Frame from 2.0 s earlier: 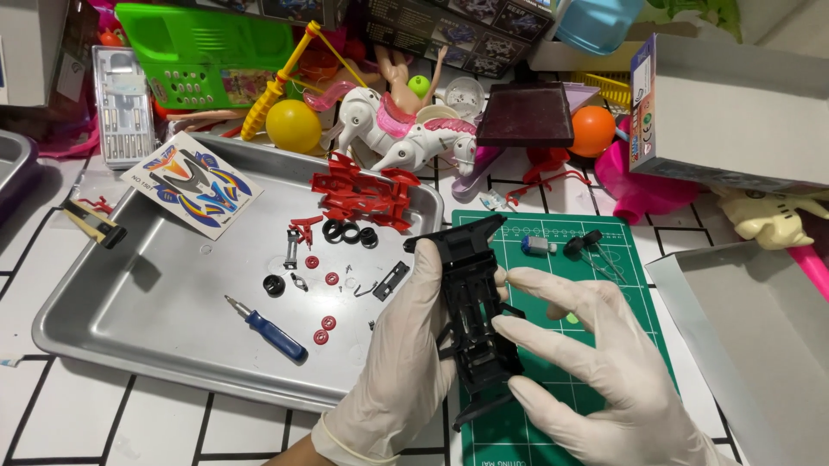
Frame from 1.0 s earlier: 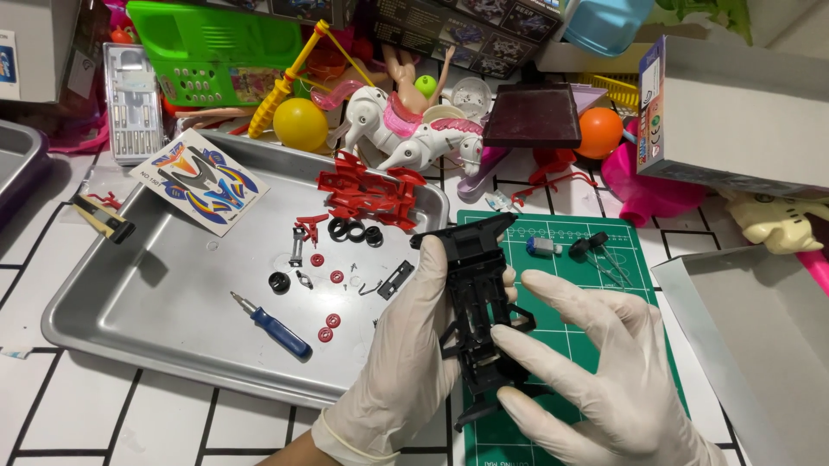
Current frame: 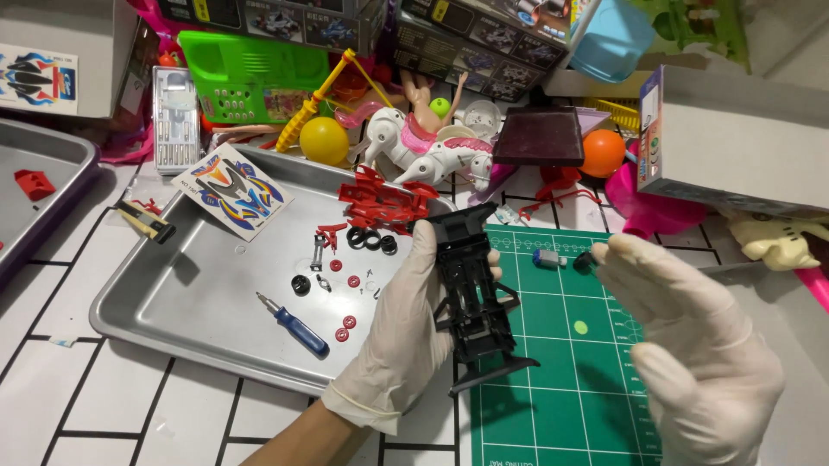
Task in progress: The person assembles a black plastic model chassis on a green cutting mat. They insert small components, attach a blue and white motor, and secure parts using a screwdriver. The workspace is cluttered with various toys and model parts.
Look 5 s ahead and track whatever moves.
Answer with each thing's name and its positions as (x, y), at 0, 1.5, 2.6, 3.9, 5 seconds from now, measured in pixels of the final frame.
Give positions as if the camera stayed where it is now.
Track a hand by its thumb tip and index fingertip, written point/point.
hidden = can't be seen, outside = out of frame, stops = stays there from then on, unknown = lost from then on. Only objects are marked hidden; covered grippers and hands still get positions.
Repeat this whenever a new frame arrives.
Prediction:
black plastic model chassis: (474, 298) (479, 305) (480, 302) (406, 244) (236, 168)
left hand: (420, 222)/(481, 227) (446, 232)/(500, 258) (442, 233)/(495, 243) (353, 177)/(402, 162) (227, 194)/(146, 124)
right hand: (628, 344)/(650, 251) (505, 366)/(510, 310) (501, 383)/(498, 335) (659, 280)/(763, 200) (509, 282)/(491, 249)

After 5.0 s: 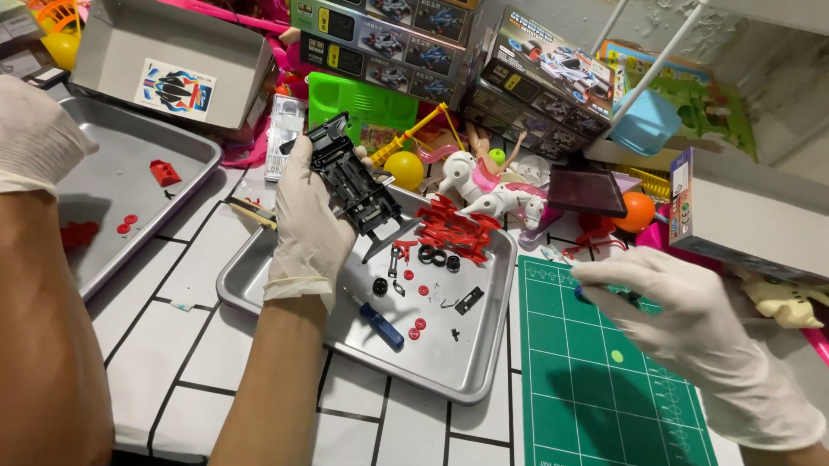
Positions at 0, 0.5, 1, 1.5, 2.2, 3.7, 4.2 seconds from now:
black rubber tire: (426, 254) (426, 254) (438, 263) (451, 274) (452, 267) stops
black rubber tire: (439, 258) (439, 258) (452, 267) (465, 278) stops
small black wheel: (453, 263) (453, 263) (437, 259) (453, 264) (477, 271) stops
left hand: (341, 204)/(298, 141) (291, 133)/(334, 134) (289, 131)/(334, 133) (290, 135)/(336, 139) (351, 195)/(299, 136) (291, 137)/(334, 138) (291, 138)/(335, 140)
right hand: (586, 300)/(577, 270) (473, 270)/(463, 251) (438, 272)/(434, 253) (474, 275)/(466, 261) (518, 263)/(501, 256) (497, 251)/(488, 244) (462, 257)/(455, 252)

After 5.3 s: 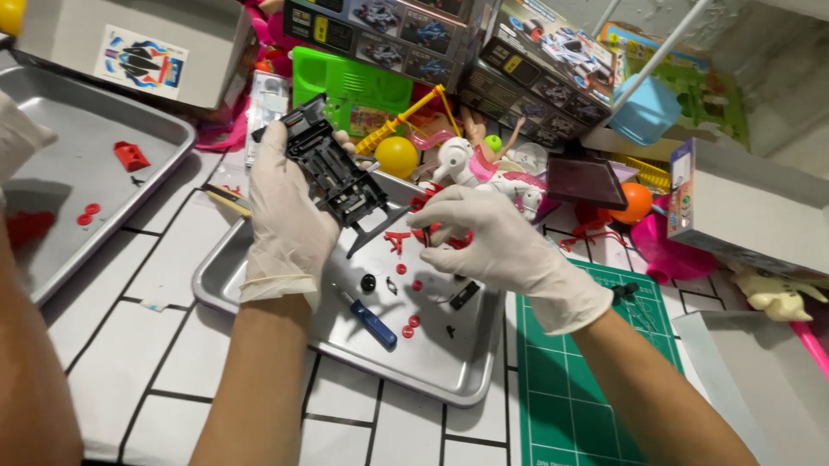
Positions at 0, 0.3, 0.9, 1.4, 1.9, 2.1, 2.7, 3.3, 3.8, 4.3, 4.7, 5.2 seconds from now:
black plastic model chassis: (333, 170) (354, 187) (533, 301) (560, 324) (567, 341) (566, 338) (572, 342) (568, 339) (568, 340) (564, 343) (561, 332) (555, 327)
blue and silver motor: hidden hidden (606, 289) (579, 285) (628, 301) (634, 315) (652, 328) (625, 328) (631, 327) (638, 335) (621, 353) (586, 352)
narrow black plastic bar: (427, 238) (589, 311) (598, 391) (594, 383) stops
left hand: (291, 124)/(321, 124) (351, 202)/(320, 132) (514, 222)/(536, 232) (540, 247)/(580, 284) (551, 265)/(586, 293) (550, 264)/(584, 289) (555, 265)/(590, 302) (550, 265)/(586, 299) (549, 265)/(585, 297) (545, 265)/(576, 292) (537, 261)/(579, 295) (528, 260)/(571, 286)
right hand: (425, 250)/(410, 221) (585, 326)/(572, 301) (595, 411)/(585, 367) (577, 300)/(571, 275) (624, 310)/(616, 295) (635, 319)/(617, 302) (654, 348)/(623, 314) (630, 332)/(603, 304) (626, 347)/(614, 315) (626, 341)/(622, 314) (607, 365)/(608, 334) (578, 363)/(577, 335)

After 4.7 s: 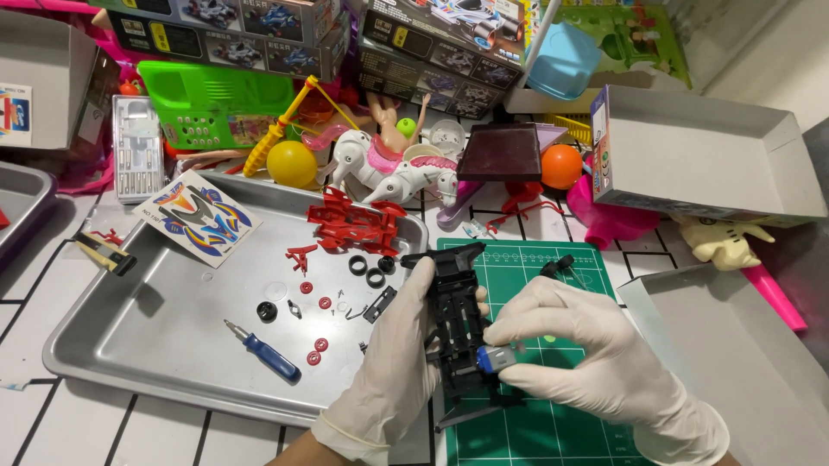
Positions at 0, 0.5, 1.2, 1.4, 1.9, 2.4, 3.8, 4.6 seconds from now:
black plastic model chassis: (461, 333) (455, 328) (454, 325) (456, 325) (457, 328) (455, 330) (454, 317) (461, 318)
blue and silver motor: (496, 359) (466, 360) (463, 361) (464, 361) (462, 363) (457, 366) (458, 351) (467, 359)
left hand: (425, 259)/(480, 287) (416, 258)/(472, 278) (418, 258)/(468, 273) (419, 260)/(471, 276) (417, 262)/(468, 275) (413, 265)/(463, 284) (407, 248)/(459, 249) (410, 271)/(481, 278)
right hand: (495, 369)/(489, 335) (470, 369)/(462, 339) (469, 370)/(460, 342) (473, 364)/(464, 348) (468, 379)/(459, 344) (459, 373)/(452, 352) (534, 321)/(532, 273) (463, 366)/(458, 339)

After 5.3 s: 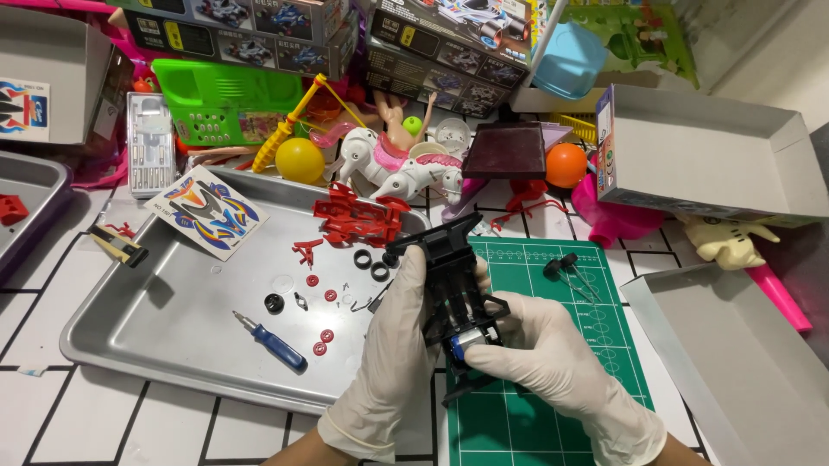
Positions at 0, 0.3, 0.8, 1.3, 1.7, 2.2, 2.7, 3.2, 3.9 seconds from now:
black plastic model chassis: (460, 302) (511, 250) (504, 254) stops
blue and silver motor: (468, 342) (506, 286) (499, 288) (501, 295) stops
left hand: (409, 247)/(480, 264) (496, 290)/(499, 252) (495, 296)/(478, 247) (498, 301)/(491, 272) (498, 306)/(488, 281) (499, 304)/(487, 279) (503, 301)/(482, 262) stops
right hand: (465, 352)/(455, 327) (509, 296)/(498, 268) (511, 294)/(501, 251) (505, 306)/(496, 270) (504, 307)/(495, 273) (507, 303)/(497, 270) stops

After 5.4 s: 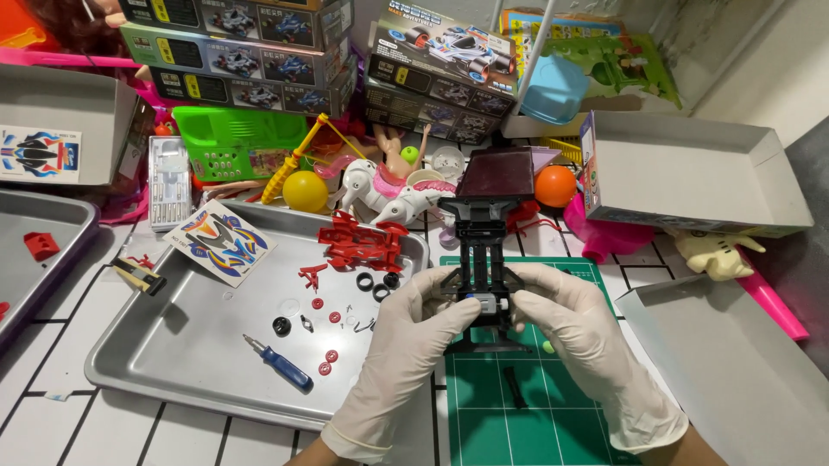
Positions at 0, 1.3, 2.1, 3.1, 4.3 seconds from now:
left hand: (476, 303)/(463, 267) (480, 306)/(470, 269) (491, 304)/(488, 273) (488, 303)/(481, 272) (476, 297)/(466, 264)
right hand: (514, 295)/(497, 267) (514, 300)/(500, 269) (501, 306)/(488, 268) (492, 308)/(472, 273) (512, 300)/(505, 275)

